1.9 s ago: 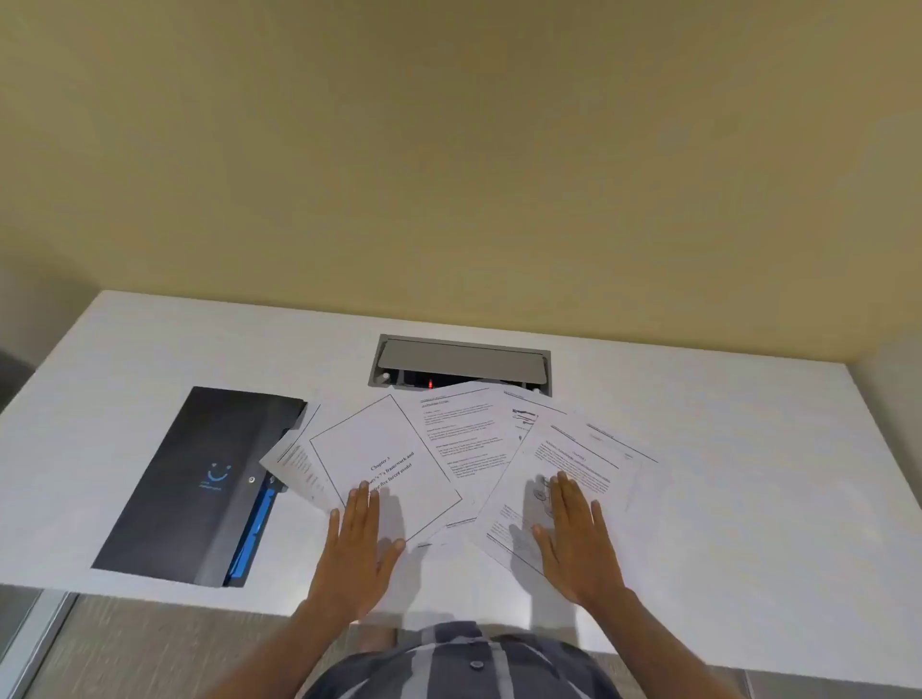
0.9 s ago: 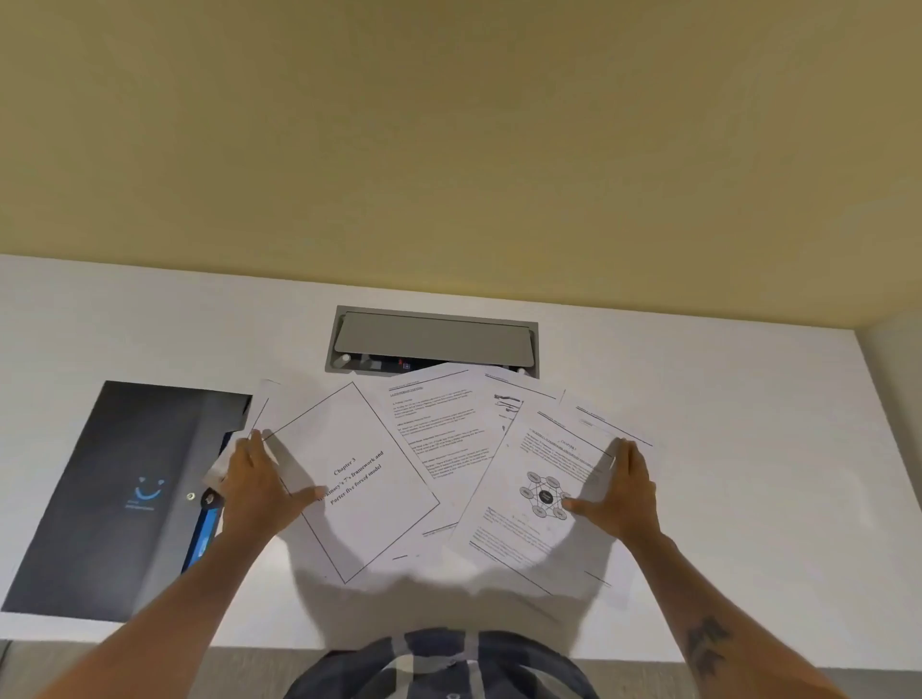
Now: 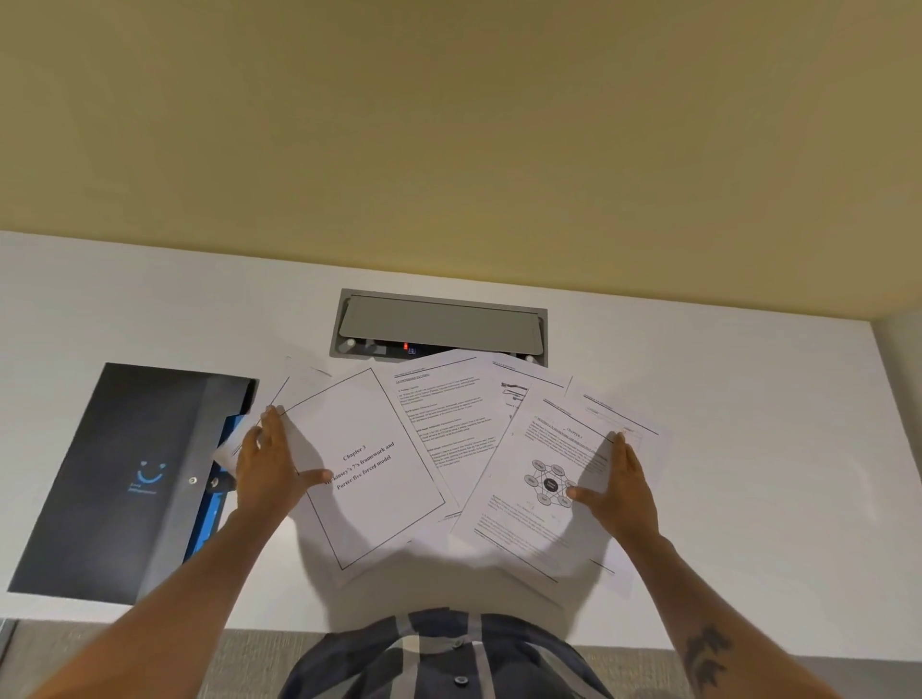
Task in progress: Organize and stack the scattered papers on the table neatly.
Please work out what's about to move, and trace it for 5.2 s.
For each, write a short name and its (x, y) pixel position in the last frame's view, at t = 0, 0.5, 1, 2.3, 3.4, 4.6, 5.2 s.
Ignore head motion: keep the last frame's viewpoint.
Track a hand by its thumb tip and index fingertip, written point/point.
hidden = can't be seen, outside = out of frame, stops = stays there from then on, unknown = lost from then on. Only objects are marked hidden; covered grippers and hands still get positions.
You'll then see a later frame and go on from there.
Chapter 3 title page: (360, 467) (359, 468) (358, 465) (360, 467) (375, 556) (402, 550) (456, 568)
sheet with hub diagram: (547, 490) (547, 490) (547, 490) (548, 491) (572, 496) (552, 498) (561, 593)
left hand: (334, 477)/(273, 412) (316, 463)/(278, 403) (318, 463)/(293, 414) (316, 458)/(289, 430) (310, 493)/(299, 484) (335, 456)/(335, 447) (384, 480)/(394, 500)
right hand: (568, 489)/(624, 433) (567, 498)/(607, 445) (562, 496)/(621, 427) (570, 497)/(614, 437) (613, 481)/(620, 485) (596, 443)/(590, 424) (520, 470)/(502, 462)

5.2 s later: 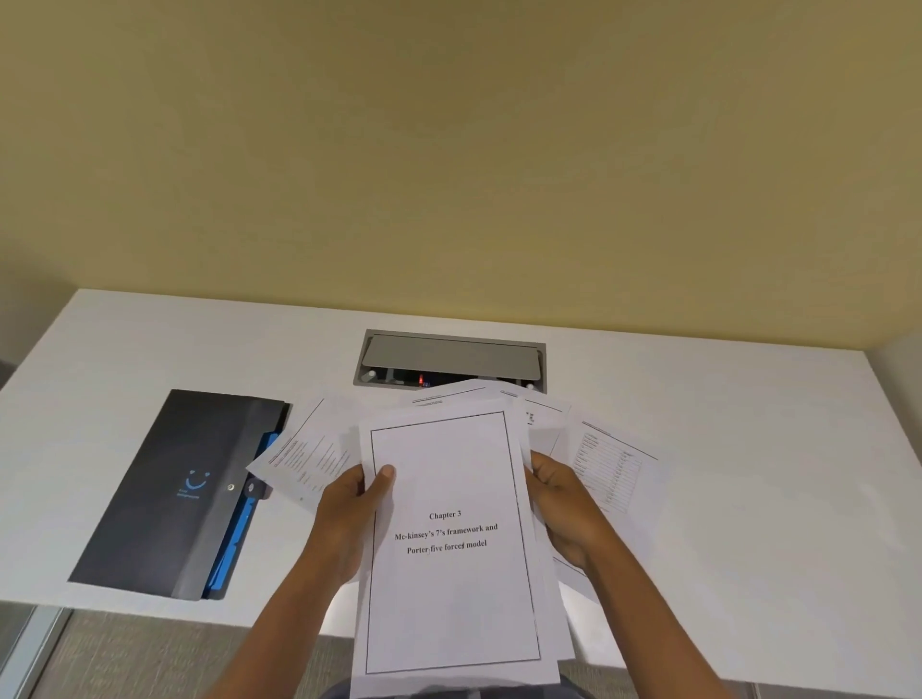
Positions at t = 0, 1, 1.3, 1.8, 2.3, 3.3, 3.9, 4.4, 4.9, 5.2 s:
Chapter 3 title page: (448, 540) (421, 554) (424, 550) (428, 534) (445, 548) (377, 568) (374, 567) (384, 543) (399, 520) (417, 524)
sheet with printed table: (605, 497) (596, 505) (602, 508) (632, 502) (563, 545) hidden hidden hidden hidden hidden
sheet with bold heading and graphics: (540, 425) (540, 425) (540, 425) (540, 425) (540, 425) (526, 479) (535, 467) (580, 451) (579, 447) (529, 508)
left hand: (390, 469)/(397, 485) (357, 509)/(354, 515) (359, 504)/(357, 505) (363, 482)/(364, 474) (391, 486)/(398, 486) (316, 542)/(313, 536) (310, 536)/(306, 533) (319, 514)/(318, 504) (333, 486)/(331, 468) (355, 486)/(358, 468)
right hand: (505, 456)/(491, 454) (599, 517)/(652, 456) (605, 525)/(659, 488) (660, 497)/(665, 496) (530, 499)/(520, 484) (494, 443)/(520, 394) (537, 454)/(556, 414) (625, 432)/(628, 415) (629, 384)/(623, 377) (530, 412)/(517, 398)

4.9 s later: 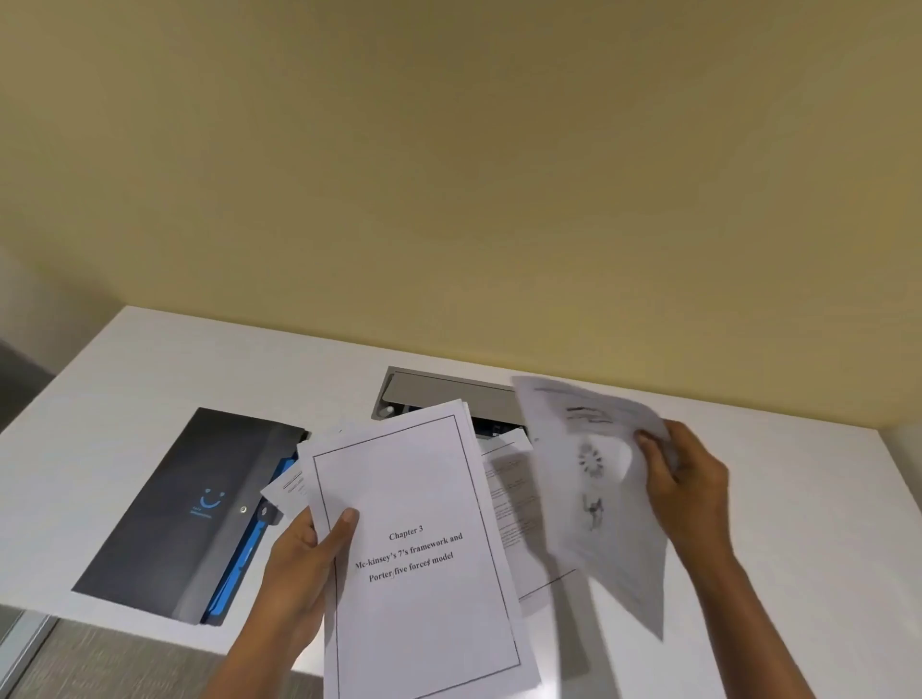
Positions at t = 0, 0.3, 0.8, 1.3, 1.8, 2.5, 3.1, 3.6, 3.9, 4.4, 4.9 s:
Chapter 3 title page: (412, 556) (431, 562) (446, 584) (377, 601) (369, 612) (378, 602) (382, 575) (413, 574) (410, 586) (341, 600) (298, 603)
sheet with bold heading and graphics: (595, 497) (546, 559) hidden hidden hidden hidden hidden hidden hidden hidden hidden
sheet with text paragraphs: (516, 519) (516, 519) (516, 519) (505, 517) (507, 521) (514, 518) (538, 524) (516, 543) hidden hidden hidden
sheet with printed list: (288, 493) (288, 493) (288, 493) (288, 493) (288, 493) (288, 493) (288, 493) (288, 493) (288, 493) (288, 493) (349, 490)
left hand: (352, 514)/(351, 497) (374, 517)/(377, 499) (389, 542)/(392, 521) (312, 578)/(308, 578) (303, 583)/(299, 585) (312, 574)/(306, 579) (318, 552)/(317, 543) (359, 544)/(364, 534) (354, 558)/(357, 554) (278, 591)/(272, 581) (228, 600)/(224, 593)
right hand: (646, 439)/(641, 432) (549, 458)/(537, 444) (480, 500)/(468, 491) (518, 528)/(522, 464) (521, 502)/(514, 433) (518, 500)/(513, 455) (569, 505)/(562, 488) (497, 511)/(499, 480) (450, 546)/(442, 505) (422, 493)/(426, 484) (389, 512)/(419, 460)

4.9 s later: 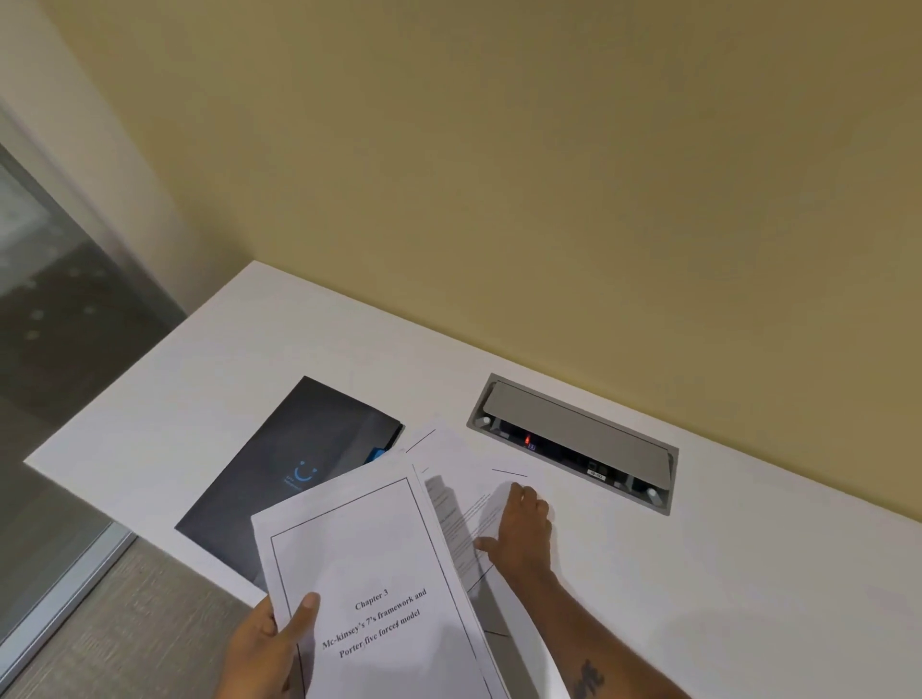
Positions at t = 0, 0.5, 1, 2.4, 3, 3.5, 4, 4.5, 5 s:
Chapter 3 title page: (377, 617) (381, 609) (380, 610) (445, 591) (444, 604) (401, 612) (360, 635) (388, 611) (438, 590)
sheet with printed list: (454, 519) (451, 515) (459, 512) (586, 594) hidden hidden hidden hidden hidden
sheet with petal diagrams: (507, 476) (507, 476) (507, 476) (507, 476) (507, 476) (507, 476) (478, 545) (482, 549) (539, 540)
left hand: (314, 595)/(310, 584) (316, 593)/(313, 582) (316, 592)/(312, 581) (386, 574)/(394, 560) (381, 585)/(389, 574) (335, 579)/(333, 572) (291, 622)/(296, 606) (322, 585)/(321, 567) (379, 555)/(379, 536)
right hand: (475, 537)/(513, 488) (477, 537)/(527, 496) (493, 540)/(505, 502) (522, 621)/(529, 601) (273, 649)/(285, 623) (490, 596)/(493, 600) (496, 553)/(520, 464) (511, 563)/(535, 499) (562, 564)/(558, 540)

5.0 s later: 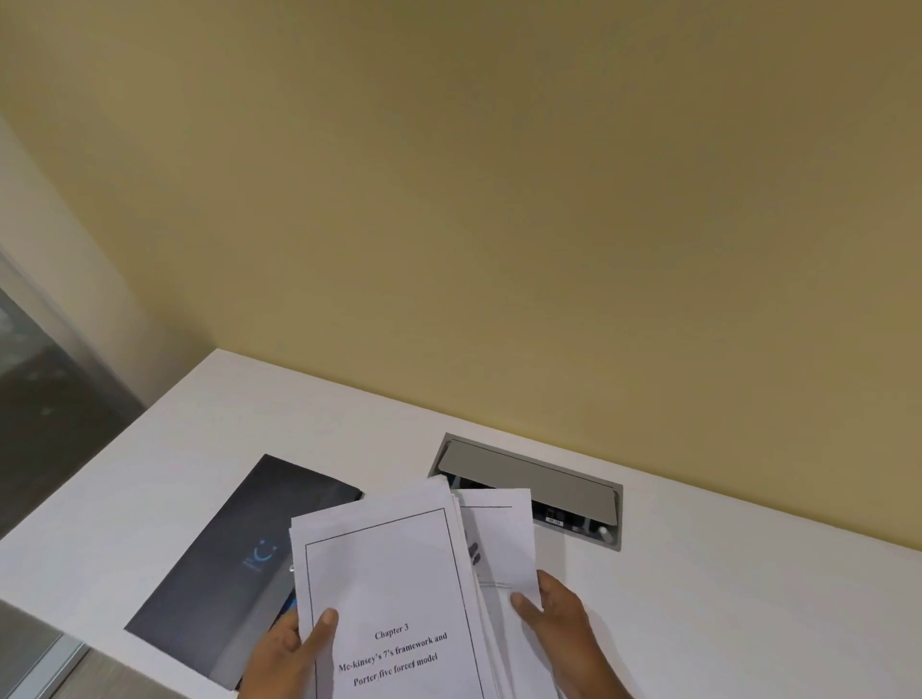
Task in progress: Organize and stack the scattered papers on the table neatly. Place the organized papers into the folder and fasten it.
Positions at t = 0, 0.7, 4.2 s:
Chapter 3 title page: (395, 646) (449, 645) (664, 626)
black and blue smiley folder: (245, 565) (245, 565) (467, 595)
left hand: (335, 616)/(335, 598) (387, 611)/(376, 602) (423, 636)/(432, 585)
right hand: (517, 606)/(510, 582) (522, 610)/(501, 619) (732, 668)/(746, 651)

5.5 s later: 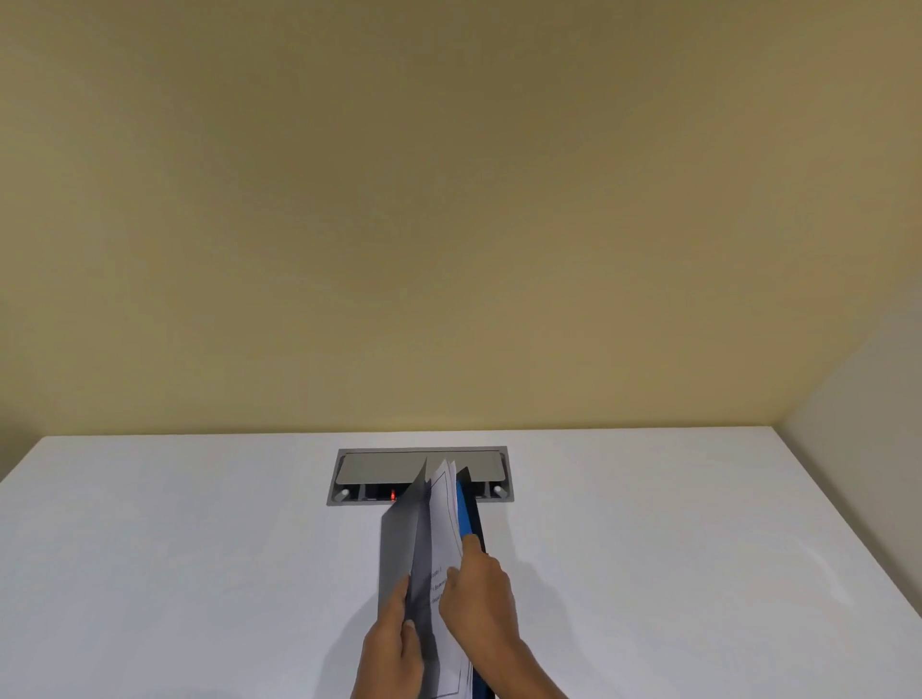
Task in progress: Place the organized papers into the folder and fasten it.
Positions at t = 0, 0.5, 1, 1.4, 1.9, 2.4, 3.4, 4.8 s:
black and blue smiley folder: (425, 591) (426, 591) (431, 606) (426, 617) (426, 617) (425, 620) (423, 623) (247, 506)
left hand: (405, 609)/(388, 590) (415, 619)/(409, 568) (467, 615)/(464, 607) (462, 626)/(445, 582) (459, 643)/(456, 599) (472, 681)/(467, 620) (357, 643)/(350, 624) (196, 501)/(201, 513)
right hand: (449, 568)/(456, 543) (439, 597)/(443, 578) (478, 591)/(479, 593) (532, 629)/(527, 624) (493, 612)/(485, 613) (479, 609)/(477, 603) (488, 642)/(491, 622) (279, 524)/(307, 493)

